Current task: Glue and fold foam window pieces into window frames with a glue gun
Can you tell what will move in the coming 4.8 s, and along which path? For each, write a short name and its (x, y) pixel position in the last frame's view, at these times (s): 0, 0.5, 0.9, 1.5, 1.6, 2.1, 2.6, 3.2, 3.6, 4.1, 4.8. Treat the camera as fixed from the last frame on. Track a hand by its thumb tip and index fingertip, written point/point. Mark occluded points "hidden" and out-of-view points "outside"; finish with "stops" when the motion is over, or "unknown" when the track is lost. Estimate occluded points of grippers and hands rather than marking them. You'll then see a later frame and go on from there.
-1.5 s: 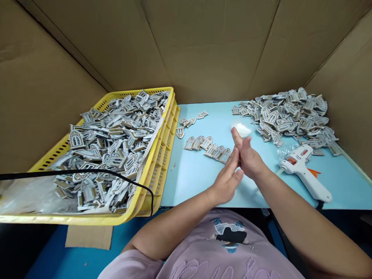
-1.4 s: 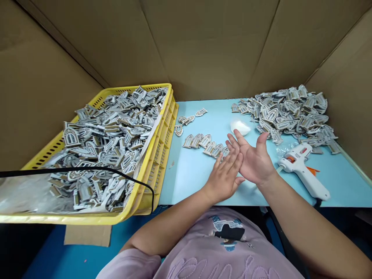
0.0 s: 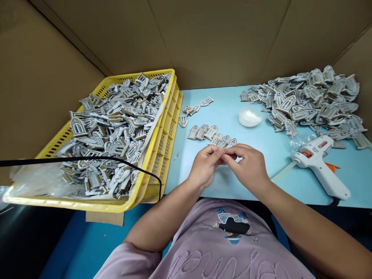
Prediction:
left hand: (224, 147)/(223, 155) (188, 151)/(183, 145) (197, 149)/(202, 151) (203, 157)/(212, 155) (209, 162)/(215, 162) (198, 166)/(201, 173) (192, 163)/(198, 166) (217, 185)/(220, 175) (214, 183)/(217, 173) (214, 170)/(215, 158) (226, 146)/(210, 128)
right hand: (223, 154)/(221, 154) (201, 144)/(204, 143) (206, 137)/(209, 136) (212, 156)/(212, 158) (213, 161)/(215, 164) (201, 170)/(200, 170) (198, 161)/(195, 162) (180, 150)/(187, 152) (170, 154)/(175, 153) (194, 121)/(191, 113) (235, 141)/(241, 136)

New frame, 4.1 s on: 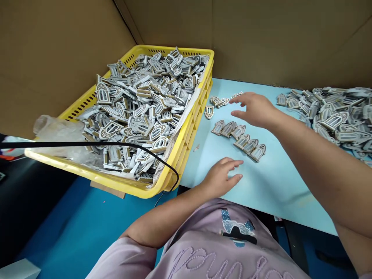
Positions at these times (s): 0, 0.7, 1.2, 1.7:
bunch of arched foam window frames: (239, 137) (247, 143) (264, 147) (265, 142)
left hand: (241, 175)/(243, 162) (255, 151)/(239, 126) (262, 150)/(257, 137) (259, 145)/(259, 136)
right hand: (230, 115)/(226, 105) (268, 148)/(271, 143) (262, 143)/(257, 141) (261, 136)/(254, 136)

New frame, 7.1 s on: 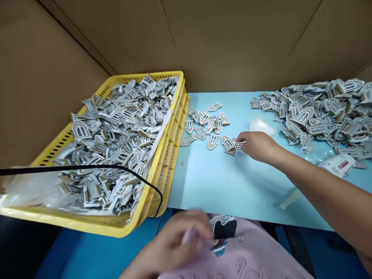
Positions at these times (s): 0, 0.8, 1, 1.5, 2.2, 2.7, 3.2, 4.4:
arched foam window piece: (239, 143) (252, 163) (249, 170) (242, 167) (233, 166) stops
arched foam window piece: hidden (224, 142) (230, 167) (225, 168) (220, 168) stops
arched foam window piece: (228, 144) (232, 146) (232, 146) (232, 146) (257, 161) (246, 168) (243, 163) (243, 163)
arched foam window piece: hidden hidden (214, 141) (214, 141) (208, 162) (209, 167) (206, 166) (206, 166)
arched foam window piece: hidden hidden hidden hidden hidden hidden (210, 126) (226, 135)
arched foam window piece: hidden hidden hidden hidden hidden hidden (218, 125) (240, 131)
right hand: (240, 146)/(238, 145) (253, 165)/(248, 167) (251, 175)/(244, 178) (246, 170)/(237, 171) (257, 158)/(255, 151) (245, 162)/(244, 151) (217, 128)/(216, 118) (228, 138)/(230, 138)

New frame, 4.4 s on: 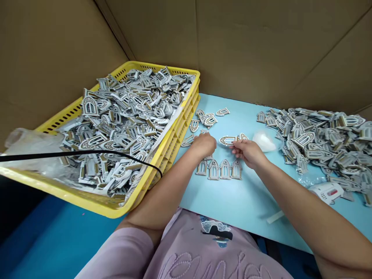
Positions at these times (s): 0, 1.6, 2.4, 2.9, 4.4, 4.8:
arched foam window piece: (242, 139) (232, 149) (240, 152) (237, 150) stops
arched foam window piece: hidden hidden hidden (255, 161) (247, 155) (247, 155)
small translucent window films: hidden hidden hidden hidden (279, 136) (251, 152)
right hand: (230, 144)/(231, 145) (228, 142)/(229, 139) (240, 150)/(243, 145) (251, 163)/(252, 152) (281, 136)/(279, 138) (258, 152)/(257, 153)

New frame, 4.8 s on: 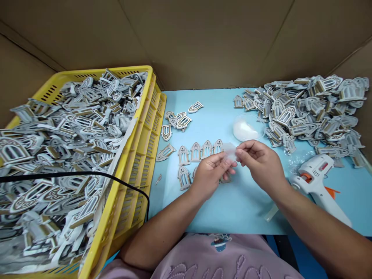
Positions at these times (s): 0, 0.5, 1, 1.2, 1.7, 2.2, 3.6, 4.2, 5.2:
small translucent window films: (230, 152) (234, 166) hidden hidden hidden hidden (222, 163) hidden hidden
left hand: (230, 158)/(233, 156) (233, 166)/(231, 172) (234, 179)/(233, 182) (235, 181)/(232, 183) (234, 181)/(232, 182) (235, 175)/(234, 178) (225, 165)/(224, 169) (211, 171)/(211, 175) (212, 174)/(210, 177)
right hand: (237, 151)/(237, 152) (232, 159)/(234, 165) (238, 149)/(234, 144) (233, 150)/(228, 148) (233, 152)/(228, 149) (234, 152)/(228, 146) (219, 144)/(215, 141) (215, 149)/(212, 147) (209, 152)/(205, 147)

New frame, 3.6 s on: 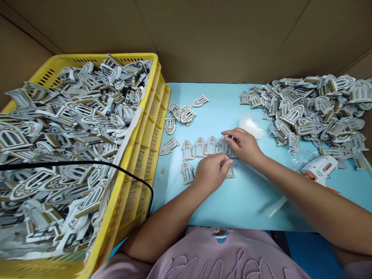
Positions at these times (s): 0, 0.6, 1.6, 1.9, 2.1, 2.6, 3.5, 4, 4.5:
small translucent window films: (227, 159) hidden hidden hidden (209, 158) (202, 156) hidden hidden hidden
left hand: (230, 161)/(229, 166) (216, 166)/(215, 170) (216, 170)/(214, 172) (212, 164)/(212, 168) (206, 160)/(209, 164) (207, 163)/(199, 155) (215, 175)/(213, 161) stops
right hand: (225, 140)/(220, 137) (221, 145)/(217, 143) (213, 147)/(209, 142) (214, 146)/(209, 140) (213, 158)/(203, 151) (211, 158)/(195, 150) (201, 144)/(198, 145) (201, 145)/(198, 145) (210, 142)/(202, 134)

